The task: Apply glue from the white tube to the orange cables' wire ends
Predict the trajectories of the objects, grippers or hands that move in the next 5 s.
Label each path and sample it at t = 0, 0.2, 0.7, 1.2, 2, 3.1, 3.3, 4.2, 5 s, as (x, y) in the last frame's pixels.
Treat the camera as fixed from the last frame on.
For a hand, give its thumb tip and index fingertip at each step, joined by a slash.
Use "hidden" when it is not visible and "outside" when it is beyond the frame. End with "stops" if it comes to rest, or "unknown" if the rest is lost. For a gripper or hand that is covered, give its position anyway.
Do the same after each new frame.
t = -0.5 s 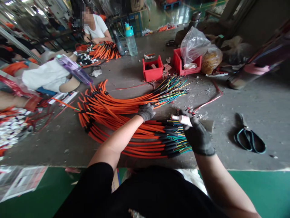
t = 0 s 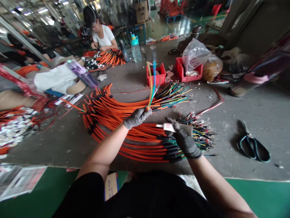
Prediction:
white glue tube: hidden (157, 115) (172, 113) (167, 130) (157, 141) (154, 130) (155, 130) (154, 129) (152, 138)
orange cable with colored wire ends: (138, 116) (138, 125) (139, 116) (139, 118) (128, 127) (120, 129) (122, 124) (122, 126) (127, 129)
left hand: (149, 110)/(151, 114) (153, 125)/(153, 125) (158, 120)/(161, 118) (157, 117)/(154, 121) (150, 120)/(146, 122) (137, 141)/(137, 118) (140, 110)/(137, 113) (137, 119)/(137, 122) (141, 163)/(144, 162)

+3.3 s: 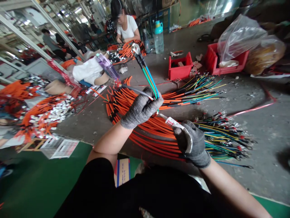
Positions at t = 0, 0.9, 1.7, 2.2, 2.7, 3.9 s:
white glue tube: (178, 125) (176, 123) (172, 133) (178, 137) (209, 120) (208, 133)
orange cable with colored wire ends: (145, 113) (145, 115) (147, 120) (151, 122) (151, 114) (157, 118)
left hand: (166, 101)/(160, 104) (162, 110)/(160, 113) (159, 154)/(162, 155) (163, 136)/(168, 133) (161, 118)/(163, 110) (175, 123)/(176, 122)
right hand: (174, 126)/(171, 132) (177, 123)/(174, 133) (171, 128)/(176, 140) (171, 135)/(171, 139) (217, 115)/(203, 125) (212, 127)/(201, 127)

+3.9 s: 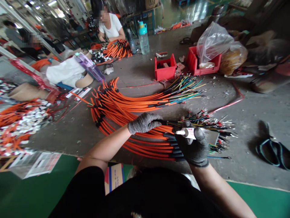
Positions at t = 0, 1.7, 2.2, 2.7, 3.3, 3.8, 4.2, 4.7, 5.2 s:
white glue tube: (192, 133) hidden (170, 127) (185, 114) (176, 123) (158, 147) (166, 130) (157, 126) (162, 127)
orange cable with colored wire ends: hidden (147, 109) (141, 116) (147, 113) (151, 113) (139, 115) (128, 127) (126, 123) (126, 121)
left hand: (162, 125)/(163, 124) (165, 113)/(160, 108) (155, 114)/(154, 115) (166, 119)/(169, 119) (168, 110)/(159, 117) (154, 104)/(155, 114) (153, 140)/(147, 134) (150, 144)/(153, 111) (143, 139)/(148, 115)

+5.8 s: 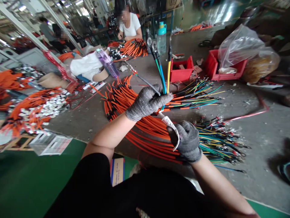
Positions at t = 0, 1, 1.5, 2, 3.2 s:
white glue tube: (171, 125) (173, 129) (173, 131) hidden (209, 133)
orange cable with colored wire ends: (147, 110) (146, 118) (147, 115) (148, 114) (161, 122)
left hand: (178, 95)/(164, 101) (156, 154)/(158, 159) (157, 145)/(162, 144) (161, 118)/(163, 111) (179, 128)/(182, 123)

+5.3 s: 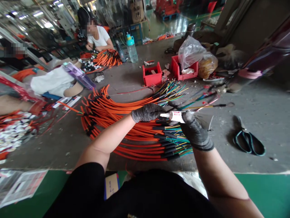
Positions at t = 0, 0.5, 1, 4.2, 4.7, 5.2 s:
white glue tube: (180, 117) (173, 131) (172, 132) (156, 136) (156, 137) (160, 128)
orange cable with colored wire ends: (147, 113) (146, 114) (145, 111) (132, 124) (131, 124) (137, 120)
left hand: (165, 116)/(165, 118) (164, 100)/(166, 107) (165, 111)/(162, 114) (140, 160)/(143, 162) (137, 160)/(140, 158) (151, 116)/(157, 108)
right hand: (184, 112)/(171, 109) (177, 129)/(169, 111) (175, 130)/(169, 112) (154, 132)/(158, 143) (153, 135)/(149, 141) (163, 127)/(159, 129)

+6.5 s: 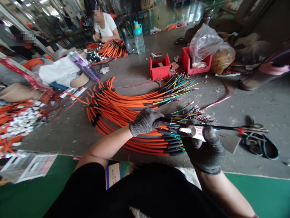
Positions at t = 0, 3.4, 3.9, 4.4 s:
white glue tube: (200, 133) hidden (170, 121) (158, 129)
orange cable with colored wire ends: hidden (147, 109) (147, 108) (139, 109)
left hand: (168, 124)/(165, 119) (165, 111)/(166, 116) (165, 106)/(163, 110) (150, 99)/(151, 107)

